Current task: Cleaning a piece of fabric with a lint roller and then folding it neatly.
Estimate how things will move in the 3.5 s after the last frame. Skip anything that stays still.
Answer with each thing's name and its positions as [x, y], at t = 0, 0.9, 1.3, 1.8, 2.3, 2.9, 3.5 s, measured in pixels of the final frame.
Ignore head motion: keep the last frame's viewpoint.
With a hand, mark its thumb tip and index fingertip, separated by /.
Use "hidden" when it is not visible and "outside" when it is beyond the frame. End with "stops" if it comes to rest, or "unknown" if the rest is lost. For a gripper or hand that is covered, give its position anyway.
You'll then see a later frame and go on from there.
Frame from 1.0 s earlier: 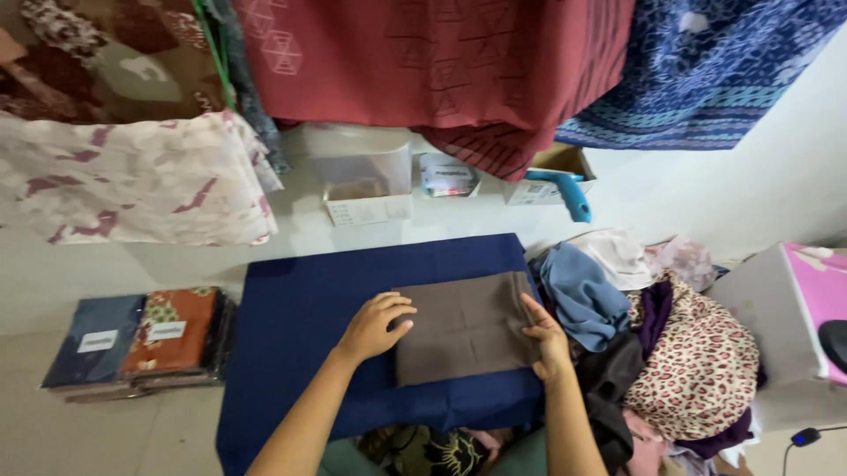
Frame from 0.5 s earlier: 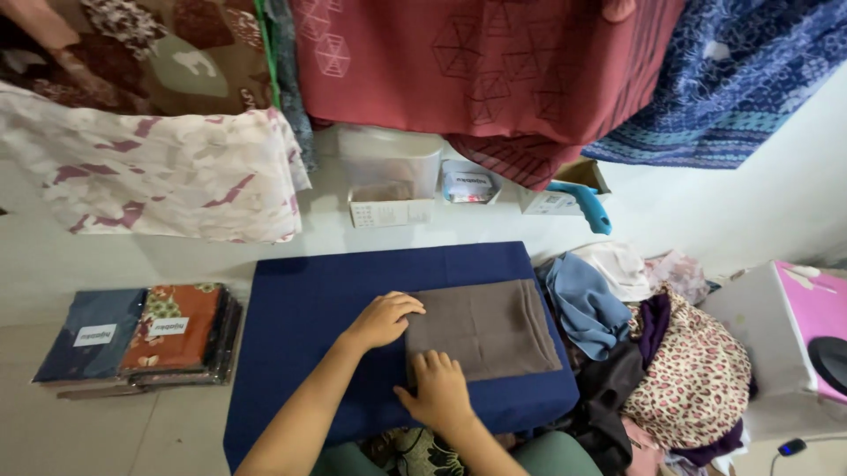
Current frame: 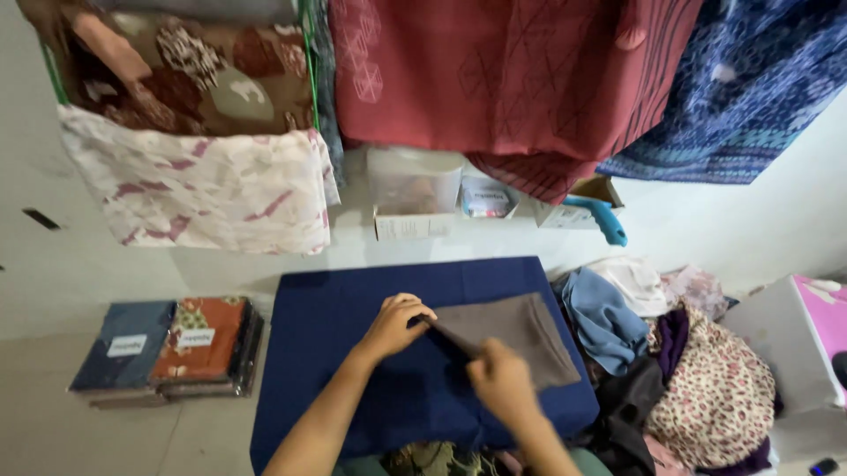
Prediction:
gray-brown fabric: [510, 336] [398, 296] [410, 355] [395, 333] [396, 335] [407, 313] [411, 345]
left hand: [429, 324]/[435, 320] [388, 350]/[389, 349] [398, 425]/[396, 422] [356, 316]/[349, 319] [364, 318]/[343, 320] [378, 335]/[365, 321] [374, 341]/[367, 346]
right hand: [481, 363]/[483, 360] [487, 318]/[476, 311] [482, 384]/[475, 378] [423, 287]/[431, 291] [414, 298]/[431, 294] [451, 321]/[446, 304] [444, 321]/[451, 332]

